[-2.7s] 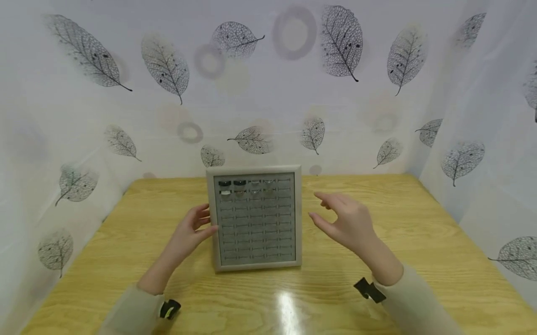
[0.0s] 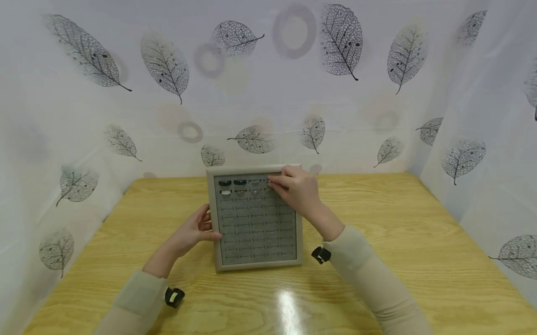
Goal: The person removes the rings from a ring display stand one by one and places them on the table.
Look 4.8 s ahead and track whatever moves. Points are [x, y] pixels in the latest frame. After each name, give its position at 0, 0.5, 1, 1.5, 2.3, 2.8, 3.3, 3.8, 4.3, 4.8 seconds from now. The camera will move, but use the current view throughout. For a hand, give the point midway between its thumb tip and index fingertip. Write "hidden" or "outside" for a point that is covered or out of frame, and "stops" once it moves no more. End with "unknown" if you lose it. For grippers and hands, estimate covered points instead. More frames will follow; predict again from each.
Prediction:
thin silver ring: [269, 181] [269, 182] [270, 183] [276, 184] [313, 190] [322, 199] [321, 209] [319, 224] [317, 229] [317, 232]
right hand: [268, 181] [268, 182] [269, 184] [277, 186] [314, 193] [321, 200] [323, 211] [320, 226] [317, 232] [318, 234]

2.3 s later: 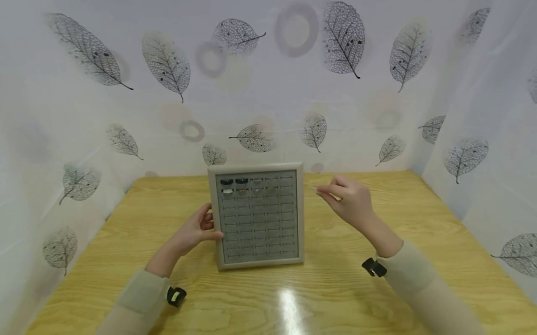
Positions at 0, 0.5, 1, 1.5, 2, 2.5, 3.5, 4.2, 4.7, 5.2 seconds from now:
thin silver ring: [315, 189] [324, 198] [323, 208] [320, 222] [318, 228] stops
right hand: [316, 192] [323, 199] [324, 209] [322, 224] [319, 230] [319, 233] [321, 231] [320, 214] [317, 204] [301, 197]

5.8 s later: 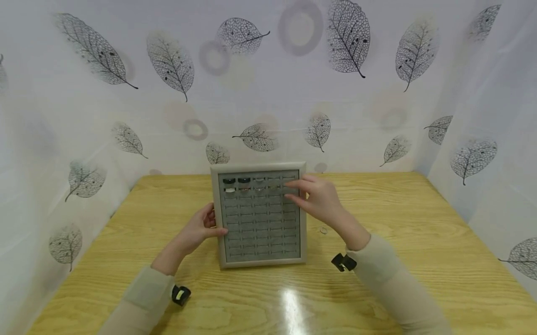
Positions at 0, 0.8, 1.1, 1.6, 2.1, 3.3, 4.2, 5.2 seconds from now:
thin gold ring: [274, 188] [274, 189] [272, 188] [271, 188] [271, 188] [272, 189] [281, 191] [317, 208]
right hand: [286, 192] [272, 190] [270, 189] [270, 188] [270, 188] [271, 190] [282, 195] [317, 211]

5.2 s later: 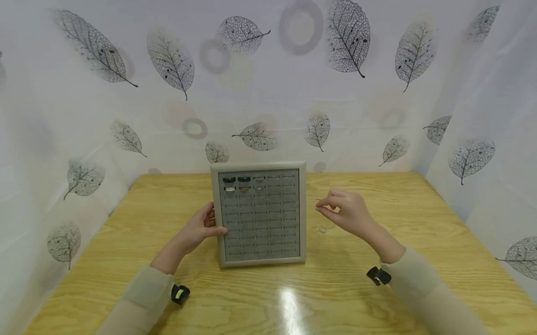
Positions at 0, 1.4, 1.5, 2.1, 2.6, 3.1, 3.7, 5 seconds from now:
thin gold ring: [317, 207] [332, 225] [332, 225] [332, 228] [333, 228] [333, 228] [333, 228] hidden
right hand: [317, 210] [332, 228] [333, 228] [333, 230] [334, 231] [335, 231] [329, 220] [296, 197]

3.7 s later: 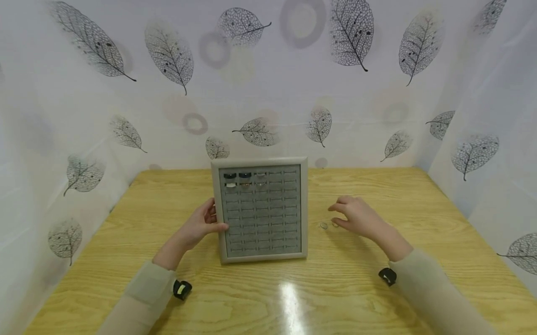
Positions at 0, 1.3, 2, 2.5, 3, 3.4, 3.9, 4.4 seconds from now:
right hand: [331, 217] [297, 194] [271, 182] [261, 179] [259, 175] stops

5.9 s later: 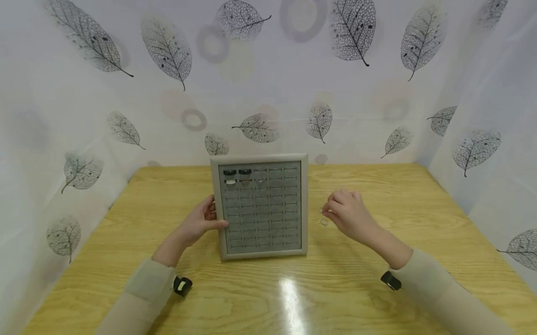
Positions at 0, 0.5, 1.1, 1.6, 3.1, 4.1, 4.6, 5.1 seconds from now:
silver band ring: [322, 211] [327, 227] [328, 234] [326, 236] [327, 236] hidden hidden hidden
right hand: [324, 214] [328, 230] [328, 237] [327, 240] [307, 199] [261, 184] stops

